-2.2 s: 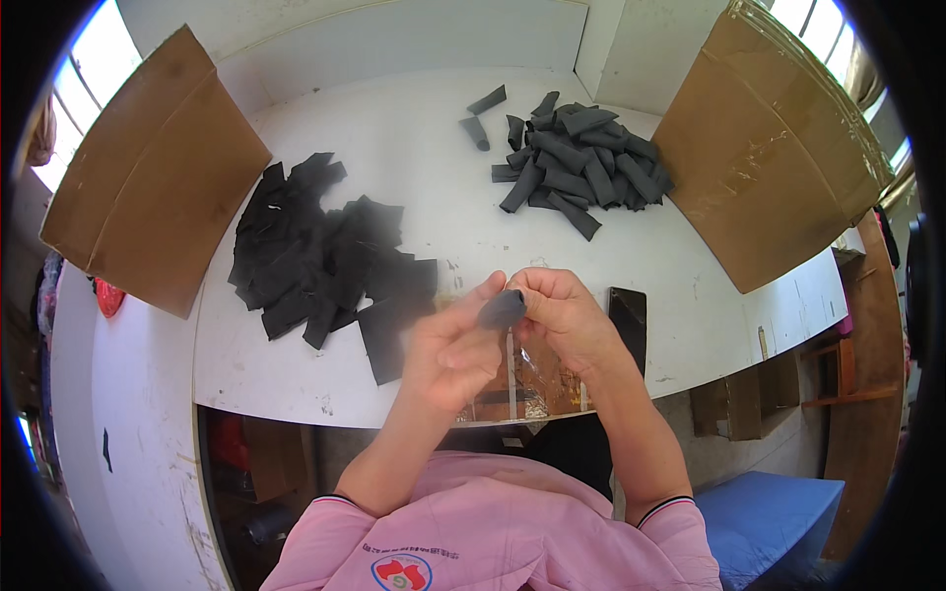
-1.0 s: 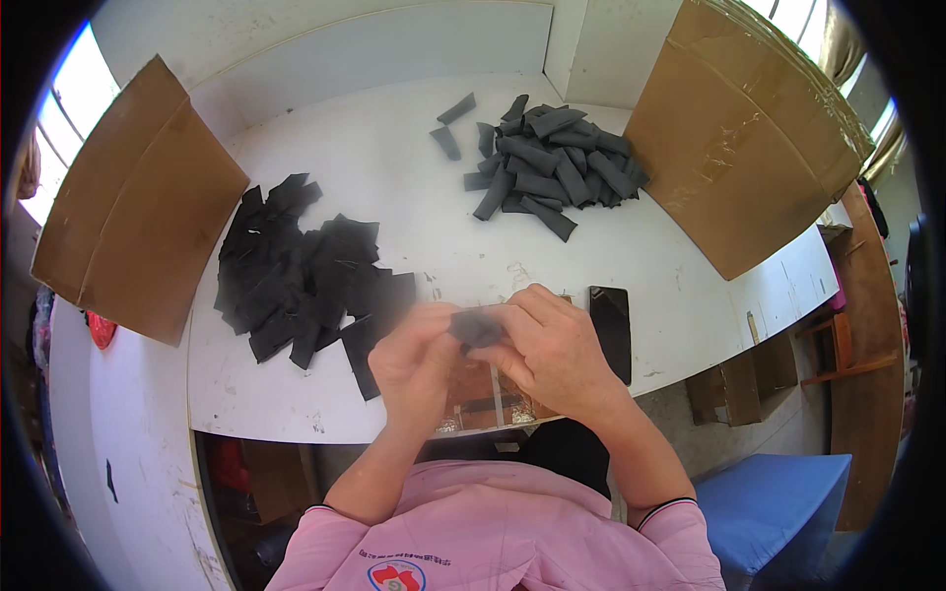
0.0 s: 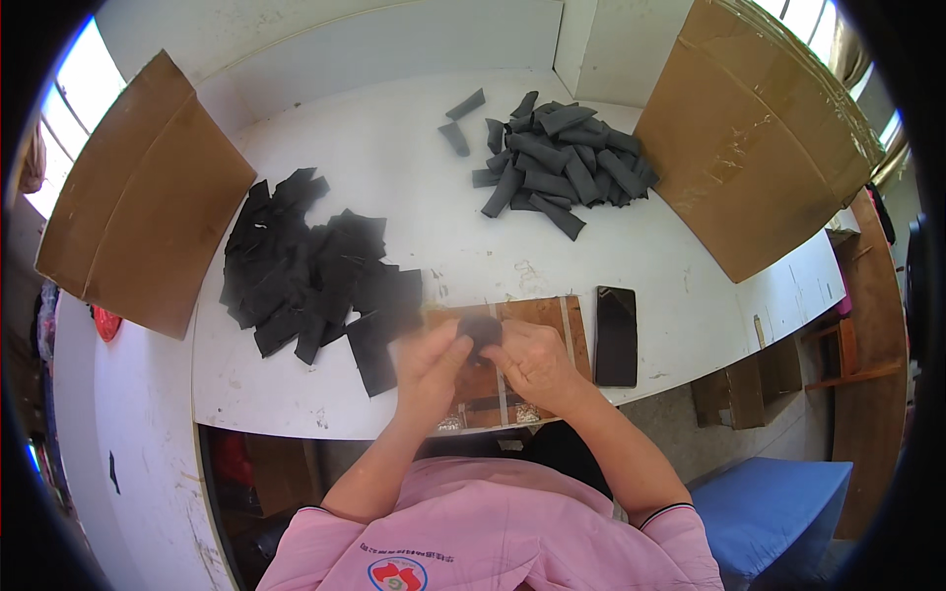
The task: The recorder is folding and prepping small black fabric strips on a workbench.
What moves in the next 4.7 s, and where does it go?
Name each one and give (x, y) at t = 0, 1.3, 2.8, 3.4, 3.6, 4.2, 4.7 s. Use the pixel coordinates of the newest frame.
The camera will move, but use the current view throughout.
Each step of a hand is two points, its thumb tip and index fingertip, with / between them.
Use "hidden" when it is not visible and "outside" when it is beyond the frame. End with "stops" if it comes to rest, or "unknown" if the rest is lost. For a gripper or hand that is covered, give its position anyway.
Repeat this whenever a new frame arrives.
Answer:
black fabric sleeve: (479, 334) (470, 333) (544, 174) stops
black fabric sleeve: (372, 355) (372, 355) (511, 398) (503, 397) (494, 401) (507, 361) (518, 358)
left hand: (466, 344)/(481, 335) (423, 320)/(433, 315) (480, 398)/(473, 388) (479, 396)/(486, 398) (476, 397)/(479, 397) (487, 390)/(479, 375) (487, 387)/(485, 368)
right hand: (483, 359)/(489, 344) (486, 354)/(506, 348) (517, 404)/(521, 394) (526, 404)/(522, 397) (508, 416)/(519, 395) (510, 389)/(512, 381) (511, 390)/(513, 402)

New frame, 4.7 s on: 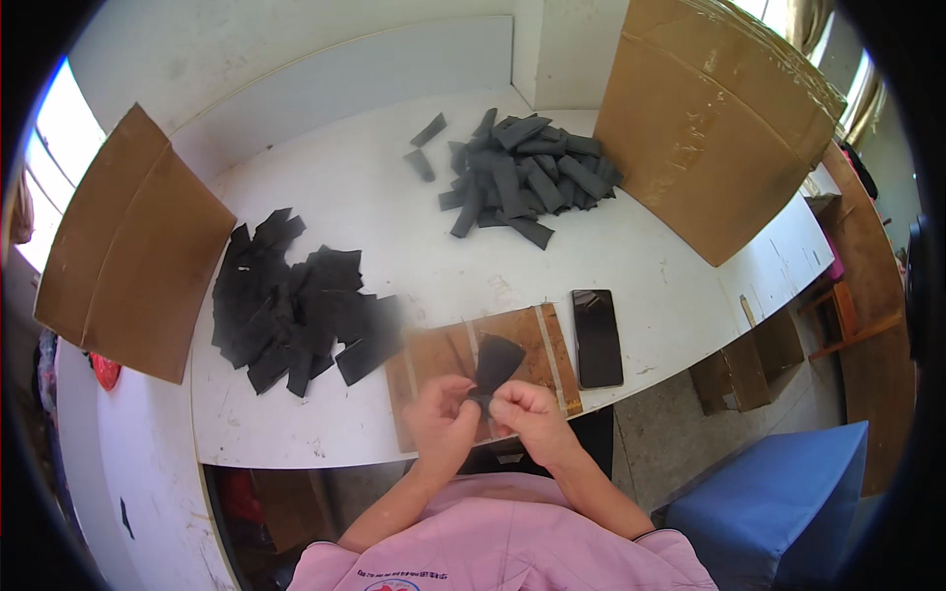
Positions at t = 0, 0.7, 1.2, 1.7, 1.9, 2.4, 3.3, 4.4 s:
black fabric sleeve: (495, 369) (501, 399) (483, 466) (447, 388) (447, 342) (448, 346) (446, 343) (473, 362)
left hand: (471, 402)/(466, 382) (477, 410)/(486, 395) (466, 466)/(490, 437) (435, 364)/(440, 350) (418, 343)/(428, 321) (420, 344)/(430, 335) (468, 356)/(467, 344) (458, 352)/(468, 340)
right hand: (494, 402)/(497, 413) (506, 408)/(514, 406) (508, 425)/(507, 427) (466, 348)/(473, 350) (463, 316)/(466, 337) (458, 333)/(464, 350) (458, 365)/(473, 363) (474, 370)/(472, 356)

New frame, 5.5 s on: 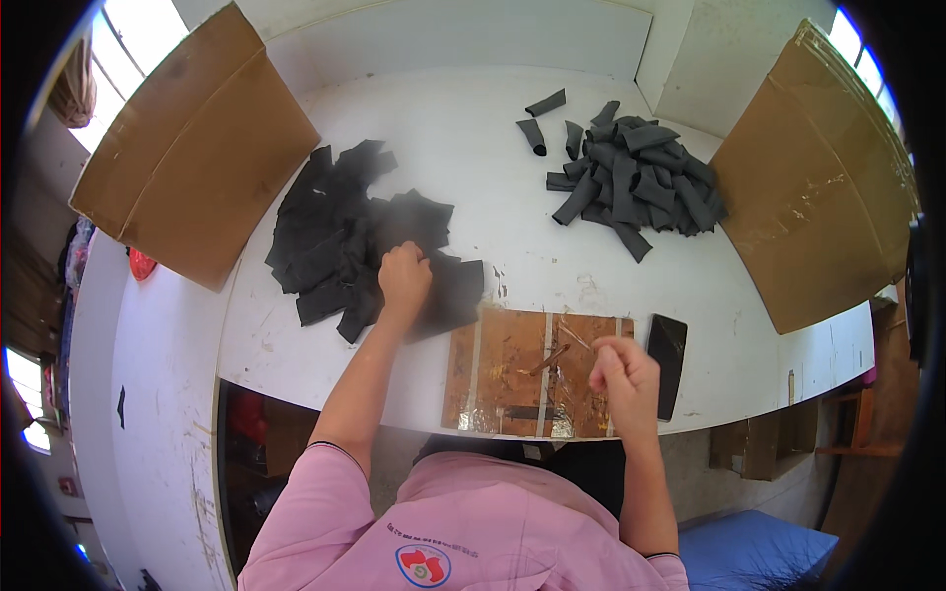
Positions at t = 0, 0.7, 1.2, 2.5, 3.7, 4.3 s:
black fabric sleeve: (432, 278) (524, 454) (552, 476) (548, 476) (555, 384) (539, 414)
left hand: (420, 261)/(412, 255) (487, 425)/(482, 418) (541, 429)/(545, 426) (520, 456)/(524, 453) (530, 414)/(530, 404) (528, 412)/(532, 371)
right hand: (610, 345)/(600, 345) (554, 439)/(578, 417) (558, 464)/(564, 461) (548, 465)/(546, 461) (555, 415)/(561, 413) (558, 405)/(552, 418)

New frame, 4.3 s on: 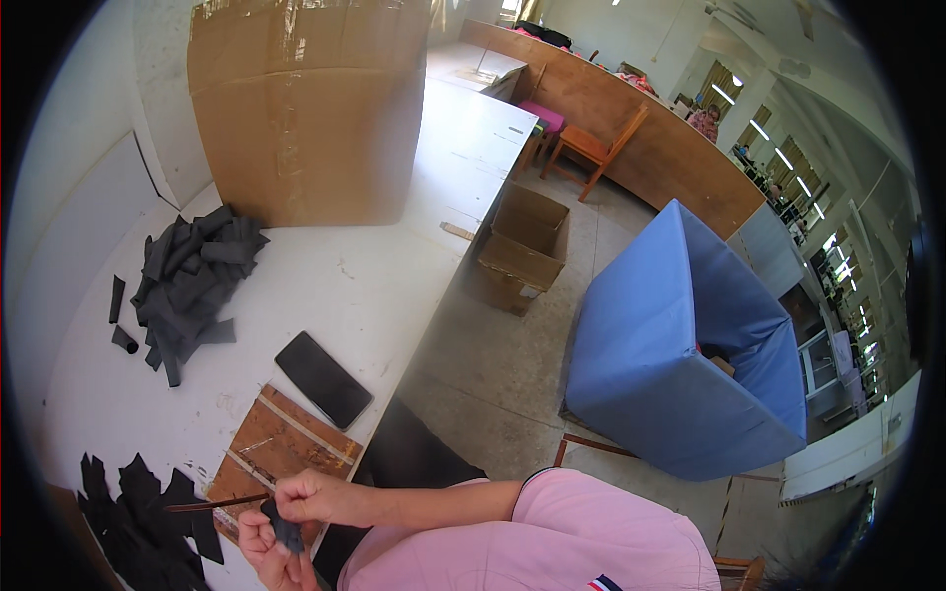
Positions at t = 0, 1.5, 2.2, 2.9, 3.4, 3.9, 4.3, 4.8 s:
black fabric sleeve: (282, 523) (231, 465) (223, 470) (246, 461) (237, 471) (245, 470) (234, 483) (263, 474)
left hand: (275, 531)/(247, 506) (191, 499)/(184, 478) (191, 508)/(183, 480) (193, 495)/(187, 495) (207, 505)/(201, 494) (210, 499)/(215, 487) (193, 513)/(204, 492) (215, 499)/(221, 500)
right hand: (277, 506)/(290, 515) (194, 476)/(215, 491) (186, 482)/(207, 487) (230, 496)/(230, 475) (226, 509)/(239, 493) (230, 505)/(219, 489) (237, 502)/(218, 487) (234, 511)/(240, 500)

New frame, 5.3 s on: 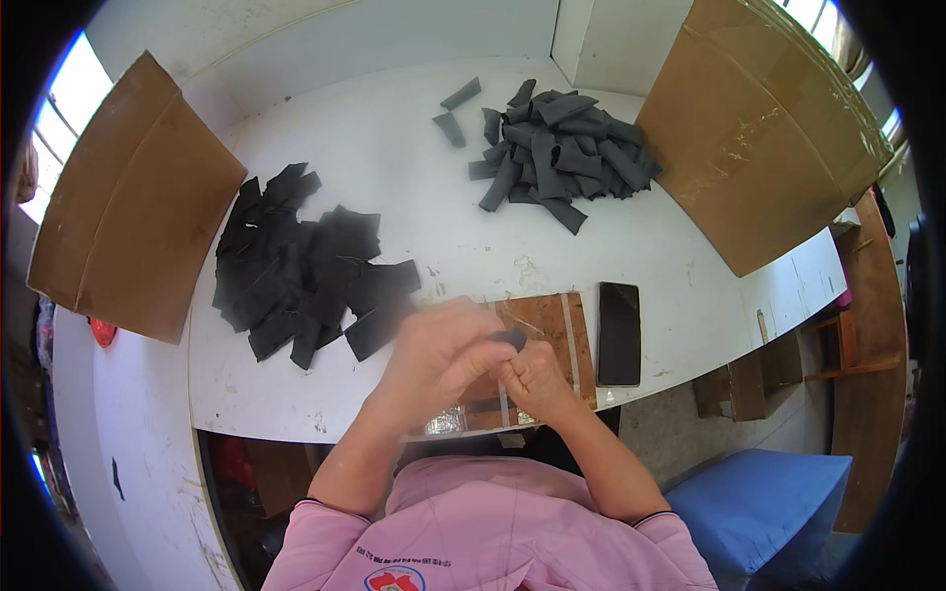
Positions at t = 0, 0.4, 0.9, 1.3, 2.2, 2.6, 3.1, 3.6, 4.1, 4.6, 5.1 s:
black fabric sleeve: (508, 341) (482, 338) (485, 334) (640, 146) (627, 227) stops
black fabric sleeve: (377, 329) (377, 329) (377, 329) (377, 329) (358, 338) (467, 375) (519, 427) (507, 451) (533, 395) (520, 388) (538, 395)
left hand: (509, 352)/(503, 339) (441, 334)/(453, 321) (445, 327)/(455, 312) (379, 304)/(379, 295) (331, 332)/(320, 337) (433, 386)/(424, 385) (473, 429)/(477, 411) (498, 428)/(495, 424) (515, 430)/(511, 429) (511, 404)/(505, 388) (501, 400)/(502, 379)
right hand: (485, 367)/(488, 362) (488, 357)/(507, 356) (479, 366)/(505, 367) (562, 226)/(545, 278) (382, 560)/(385, 548) (499, 418)/(513, 414) (524, 413)/(528, 412) (525, 444)/(530, 434) (521, 439)/(534, 413) (534, 408)/(540, 398) (528, 409)/(525, 419)

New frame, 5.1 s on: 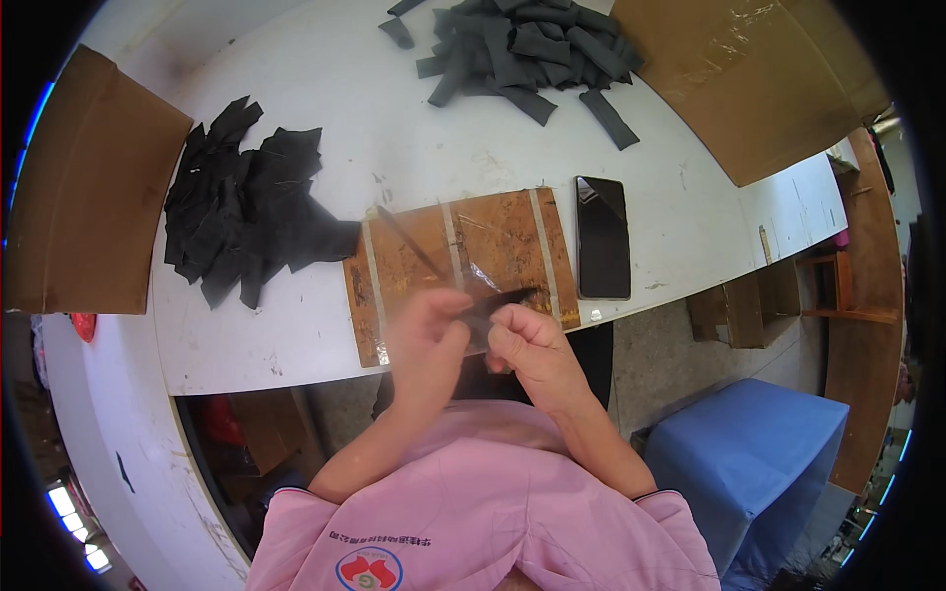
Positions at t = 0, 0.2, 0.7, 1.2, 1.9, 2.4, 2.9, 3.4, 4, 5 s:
black fabric sleeve: (492, 312) (494, 369) (458, 330) (336, 303) (387, 239) (415, 323) (387, 210) (414, 217) (387, 218) (431, 230)
left hand: (461, 321)/(459, 295) (472, 358)/(477, 320) (451, 330)/(446, 302) (236, 322)/(299, 227) (334, 224)/(366, 138) (410, 295)/(391, 278) (336, 219)/(369, 163) (376, 208)/(392, 182) (341, 208)/(367, 180) (391, 234)/(395, 229)
right hand: (492, 330)/(491, 343) (500, 341)/(505, 354) (475, 327)/(482, 329) (389, 241)/(415, 241) (417, 203)/(432, 210) (410, 306)/(436, 291) (430, 183)/(434, 207) (426, 198)/(427, 229) (415, 194)/(420, 224) (431, 263)/(458, 258)

